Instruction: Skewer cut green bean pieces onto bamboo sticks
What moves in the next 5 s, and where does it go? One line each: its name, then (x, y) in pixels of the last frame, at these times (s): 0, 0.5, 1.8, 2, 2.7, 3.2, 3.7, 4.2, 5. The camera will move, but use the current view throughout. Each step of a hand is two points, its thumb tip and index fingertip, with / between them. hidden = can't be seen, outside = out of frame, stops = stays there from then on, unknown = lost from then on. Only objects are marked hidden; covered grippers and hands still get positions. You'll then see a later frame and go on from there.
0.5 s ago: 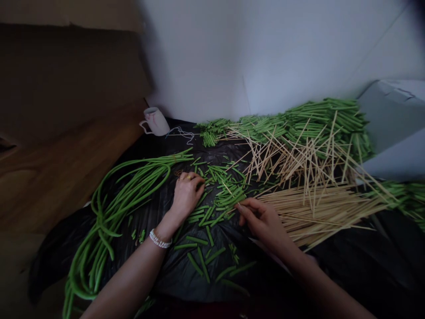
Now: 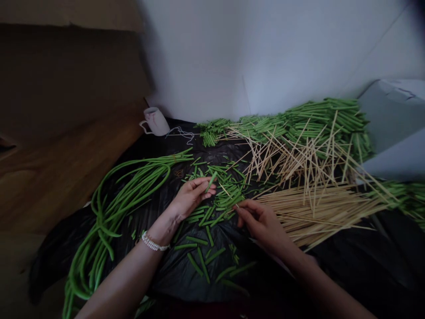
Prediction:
cut green bean piece: (212, 181) (216, 185) (216, 186) (216, 186) (218, 187) (219, 189) (225, 193) hidden hidden
left hand: (211, 184)/(214, 179) (215, 189)/(217, 184) (215, 188)/(216, 186) (216, 189)/(216, 186) (217, 191)/(217, 189) (219, 193)/(218, 192) (222, 195)/(224, 197) (199, 182)/(200, 180) (209, 185)/(211, 181)
right hand: (235, 208)/(234, 215) (234, 211)/(232, 218) (234, 212)/(232, 219) (234, 212)/(232, 220) (237, 213)/(235, 224) (236, 214)/(234, 224) (237, 211)/(236, 223) (241, 203)/(237, 209) (236, 208)/(233, 216)

